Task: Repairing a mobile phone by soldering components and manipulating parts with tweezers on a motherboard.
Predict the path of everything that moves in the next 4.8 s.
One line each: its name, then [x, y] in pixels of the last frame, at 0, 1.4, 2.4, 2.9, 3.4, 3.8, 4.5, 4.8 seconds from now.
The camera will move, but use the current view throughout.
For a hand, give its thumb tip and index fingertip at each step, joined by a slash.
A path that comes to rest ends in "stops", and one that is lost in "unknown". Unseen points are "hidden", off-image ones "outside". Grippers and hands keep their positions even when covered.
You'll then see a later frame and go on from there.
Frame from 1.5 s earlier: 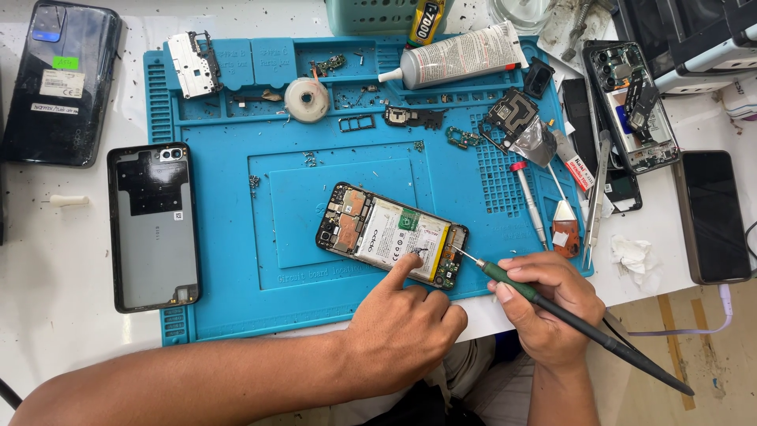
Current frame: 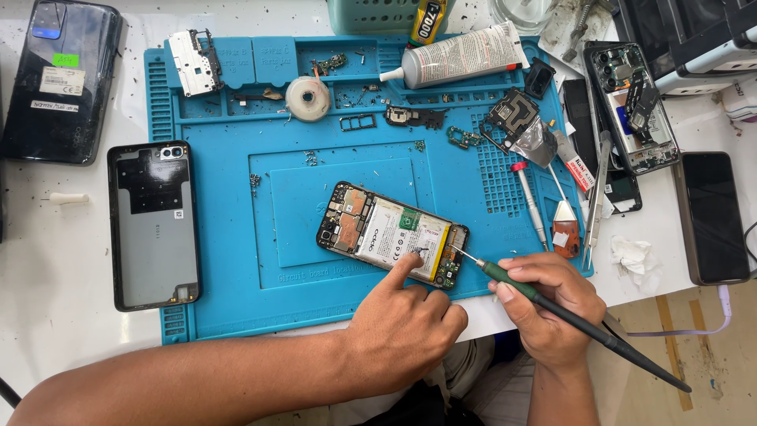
green and black soldering iron: [537, 298] [537, 298] [538, 298] [540, 298] [545, 303] [555, 307] [553, 310] [545, 310]
right hand: [503, 281]/[511, 275] [503, 282]/[511, 275] [503, 281]/[512, 275] [503, 281]/[513, 274] [510, 287]/[517, 279] [522, 300]/[526, 286] [518, 301]/[524, 289] [511, 300]/[517, 290]

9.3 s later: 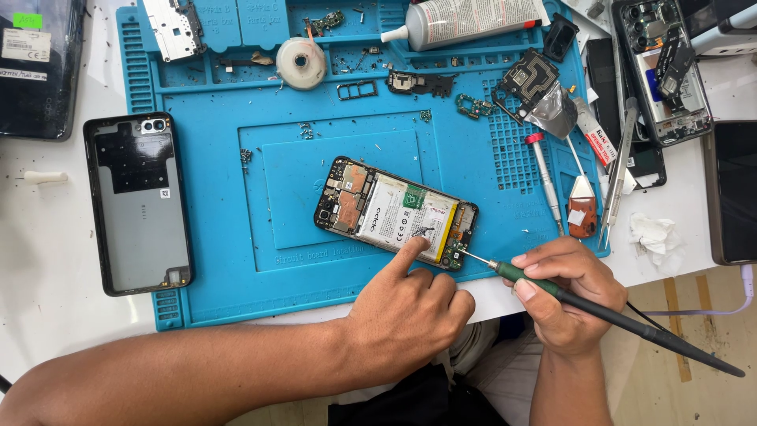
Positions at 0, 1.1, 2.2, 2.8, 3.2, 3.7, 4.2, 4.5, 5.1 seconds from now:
green and black soldering iron: [562, 295] [556, 294] [551, 297] [553, 298] [571, 305] [740, 413] outside outside outside
crumpled white tissue: [654, 234] [654, 234] [654, 234] [654, 234] [654, 234] [654, 234] [654, 234] [641, 233] [609, 231]
left hand: [446, 301]/[442, 311] [448, 297]/[443, 310] [448, 298]/[443, 311] [449, 297]/[442, 311] [449, 307]/[443, 314] [529, 351]/[500, 332] [612, 239]/[597, 239] [673, 260]/[654, 226] [667, 278]/[634, 264]
right hand: [521, 281]/[531, 273] [519, 281]/[527, 274] [508, 284]/[523, 280] [510, 287]/[525, 284] [539, 276]/[559, 284] [734, 370]/[738, 385] outside outside outside

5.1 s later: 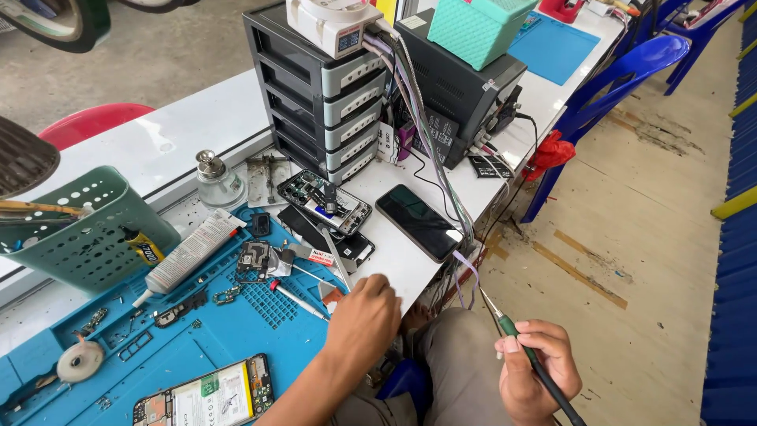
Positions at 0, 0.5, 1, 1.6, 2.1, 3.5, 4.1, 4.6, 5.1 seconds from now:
green and black soldering iron: [529, 355] [465, 350] [353, 297] [356, 285] [361, 282] [354, 294] [363, 294] [338, 310] [319, 327]
crumpled white tissue: [334, 309] [289, 333] [233, 358] [221, 405] hidden [270, 381] [256, 368] [219, 334] [226, 328]
left hand: [403, 302]/[389, 306] [288, 346]/[293, 318] [242, 355]/[235, 338] [238, 381]/[244, 403] [286, 403]/[272, 408] [279, 376]/[275, 349] [256, 366]/[260, 358] [222, 341]/[222, 318] [227, 335]/[229, 324]
right hand: [511, 339]/[520, 343] [443, 340]/[450, 341] [332, 292]/[342, 291] [330, 280]/[338, 280] [338, 277]/[344, 279] [334, 294]/[340, 290] [348, 295]/[355, 289] [318, 309]/[325, 299] [302, 334]/[302, 321]

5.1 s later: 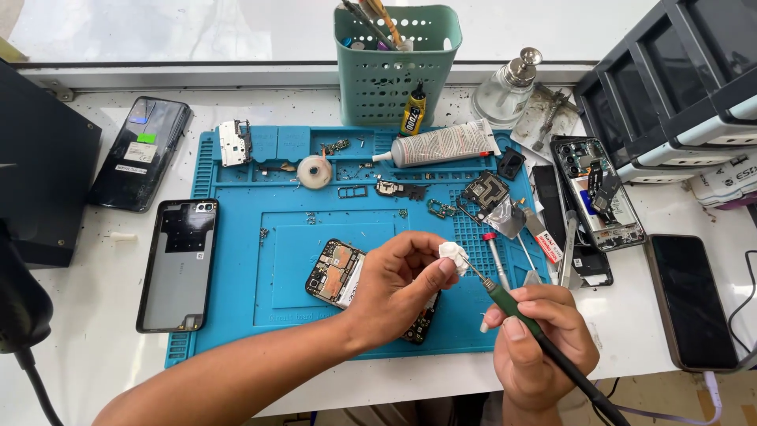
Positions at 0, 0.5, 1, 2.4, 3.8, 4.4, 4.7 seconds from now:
green and black soldering iron: [538, 336] [544, 333] [531, 341] [549, 334] [555, 333] [547, 334] [558, 333]
right hand: [512, 324]/[521, 311] [518, 321]/[528, 310] [505, 324]/[516, 317] [535, 320]/[535, 310] [544, 317]/[540, 307] [531, 319]/[533, 305] [544, 321]/[546, 309]

